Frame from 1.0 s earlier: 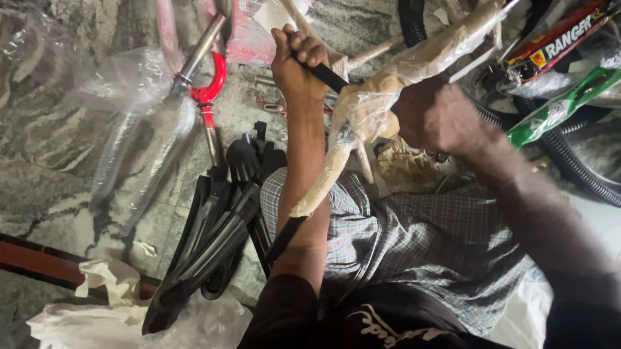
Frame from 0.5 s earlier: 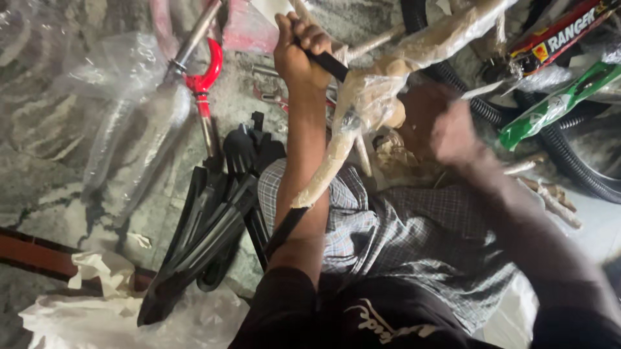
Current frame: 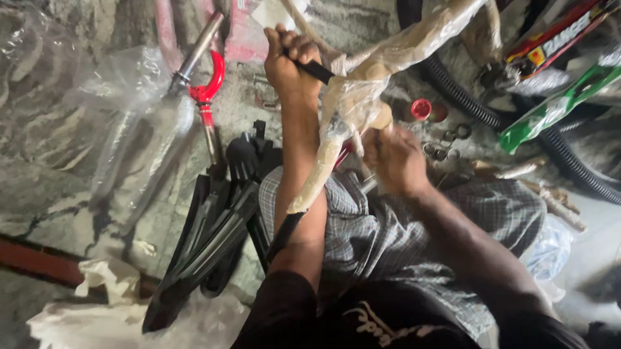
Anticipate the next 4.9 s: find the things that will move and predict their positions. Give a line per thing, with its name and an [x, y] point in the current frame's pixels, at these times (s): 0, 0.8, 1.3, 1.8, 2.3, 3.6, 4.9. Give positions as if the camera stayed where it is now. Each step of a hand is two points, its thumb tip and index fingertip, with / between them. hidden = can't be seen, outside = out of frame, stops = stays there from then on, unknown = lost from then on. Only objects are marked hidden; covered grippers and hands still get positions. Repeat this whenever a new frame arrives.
wrapped black bicycle handlebar with stem: [356, 99] [357, 112] [365, 119] [368, 117] [359, 113] [359, 118] [380, 130]
slim metal wrench: [373, 179] [445, 120] [343, 193] hidden hidden [454, 98] hidden
left hand: [264, 33]/[278, 30] [271, 36]/[285, 35] [272, 34]/[289, 32] [274, 36]/[290, 35] [271, 36]/[287, 33] [279, 32]/[295, 33] [286, 32]/[302, 35]
right hand: [393, 127]/[371, 133] [388, 137]/[394, 138] [386, 144]/[374, 153] [408, 126]/[405, 115] [387, 140]/[368, 136] [397, 131]/[385, 113] [384, 149]/[371, 157]

